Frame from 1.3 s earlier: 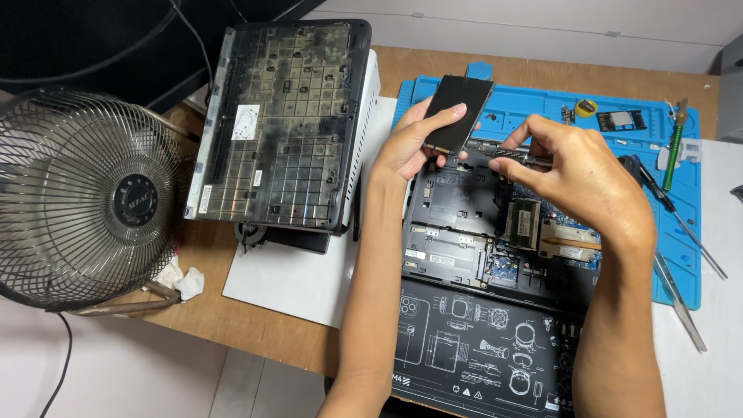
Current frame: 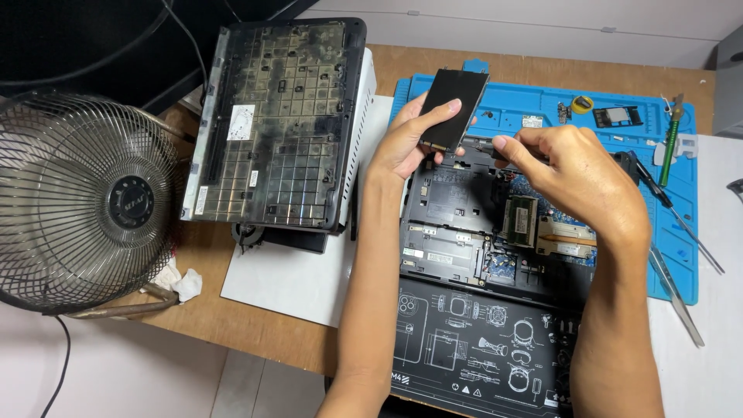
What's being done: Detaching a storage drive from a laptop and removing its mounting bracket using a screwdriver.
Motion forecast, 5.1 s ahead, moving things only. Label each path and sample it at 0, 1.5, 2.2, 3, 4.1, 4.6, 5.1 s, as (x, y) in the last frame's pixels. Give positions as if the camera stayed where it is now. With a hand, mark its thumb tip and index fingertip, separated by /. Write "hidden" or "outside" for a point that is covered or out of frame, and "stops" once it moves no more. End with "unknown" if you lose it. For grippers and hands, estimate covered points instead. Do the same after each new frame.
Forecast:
right hand: (499, 141)/(511, 178) (487, 156)/(514, 173) (492, 144)/(525, 185) (479, 166)/(504, 156) (481, 155)/(500, 166) (479, 164)/(503, 158) (485, 150)/(517, 189)

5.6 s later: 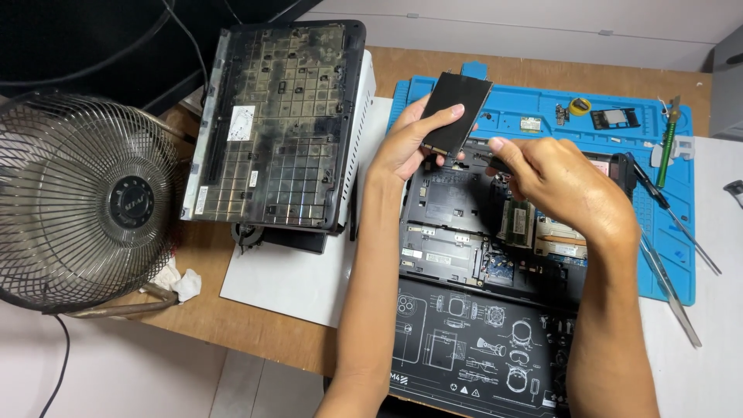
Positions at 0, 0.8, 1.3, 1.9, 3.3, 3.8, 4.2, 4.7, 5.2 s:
black storage drive with metal bracket: (455, 114) (453, 113) (452, 113) (453, 112) (482, 134) (480, 138) (482, 137) (477, 132) (476, 130)
silver precision screwdriver: (488, 153) (481, 156) (483, 155) (515, 163) (541, 150) (547, 140) stops
left hand: (463, 109)/(465, 102) (460, 106)/(461, 101) (457, 105)/(459, 99) (455, 105)/(458, 97) (489, 127)/(486, 134) (492, 128)/(499, 133) (493, 132)/(497, 134) (485, 126)/(487, 129) (482, 122)/(485, 128)
right hand: (492, 142)/(528, 195) (486, 148)/(527, 184) (494, 142)/(530, 183) (480, 162)/(490, 161) (511, 151)/(515, 146) (520, 127)/(523, 139) (515, 127)/(517, 142) stops

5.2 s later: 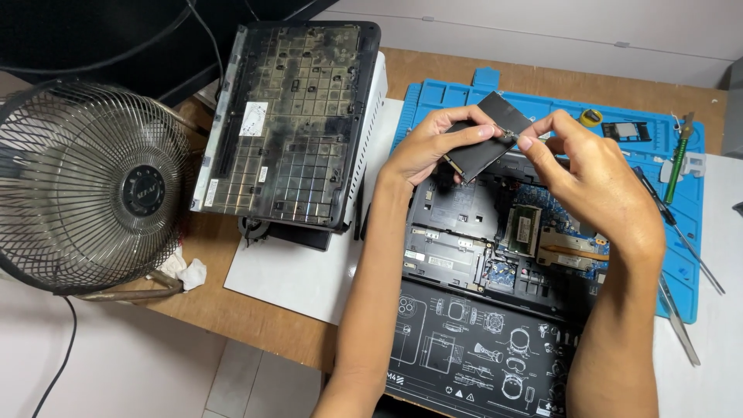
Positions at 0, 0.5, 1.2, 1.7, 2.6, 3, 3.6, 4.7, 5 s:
black storage drive with metal bracket: (485, 137) (485, 136) (490, 138) (489, 138) (490, 139) (489, 139) (489, 135) (489, 123) (488, 114)
silver precision screwdriver: (554, 153) (553, 155) (556, 156) (544, 156) (548, 152) (546, 154) (542, 152) (552, 139) (555, 135)
left hand: (492, 129)/(494, 136) (496, 132)/(494, 140) (503, 135)/(500, 138) (501, 131)/(506, 132) (504, 135)/(508, 137) (503, 136)/(505, 136) (499, 133)/(503, 133) (487, 147)/(480, 64) (480, 119)/(471, 105)
right hand: (525, 140)/(527, 154) (523, 144)/(528, 154) (526, 143)/(531, 159) (512, 161)/(530, 145) (517, 144)/(523, 152) (514, 146)/(519, 149) (508, 147)/(516, 149) (526, 133)/(534, 129) (530, 127)/(538, 127)

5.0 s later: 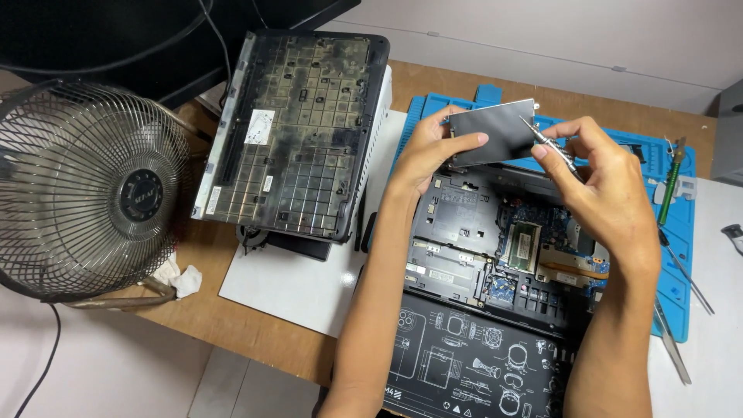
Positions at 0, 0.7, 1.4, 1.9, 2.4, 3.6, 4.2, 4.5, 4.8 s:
black storage drive with metal bracket: (493, 132) (447, 125) (453, 140) (436, 139) (437, 140) (441, 142) stops
silver precision screwdriver: (562, 157) (547, 165) (549, 166) (534, 169) (525, 190) stops
left hand: (486, 137)/(477, 122) (453, 108)/(450, 104) (467, 117)/(476, 117) (449, 120)/(457, 121) (449, 120)/(452, 114) (458, 124)/(460, 116) stops
right hand: (538, 148)/(545, 149) (520, 157)/(528, 150) (519, 161)/(524, 153) (505, 170)/(509, 159) (485, 194)/(489, 188) (481, 183)/(488, 202) stops

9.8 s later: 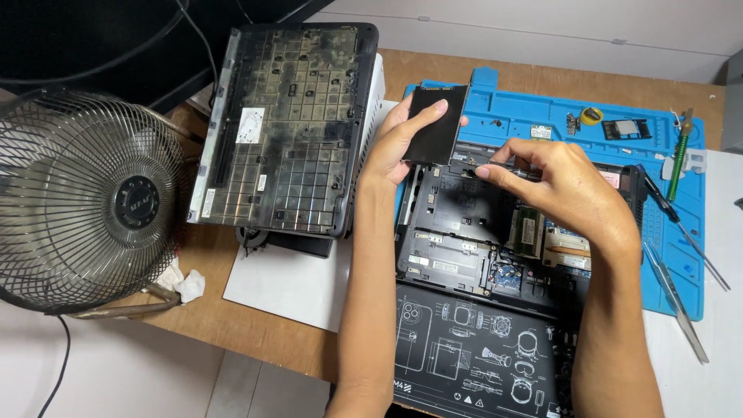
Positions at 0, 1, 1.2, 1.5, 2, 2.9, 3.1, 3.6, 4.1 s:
silver precision screwdriver: (520, 172) (522, 173) (490, 170) (486, 172) (513, 177) stops
right hand: (480, 171)/(493, 186) (479, 169)/(493, 191) (488, 155)/(489, 201) (483, 162)/(498, 198) (476, 182)/(504, 183) (477, 187)/(500, 174) (476, 178)/(486, 178) (477, 191)/(496, 171) (477, 188)/(501, 176)

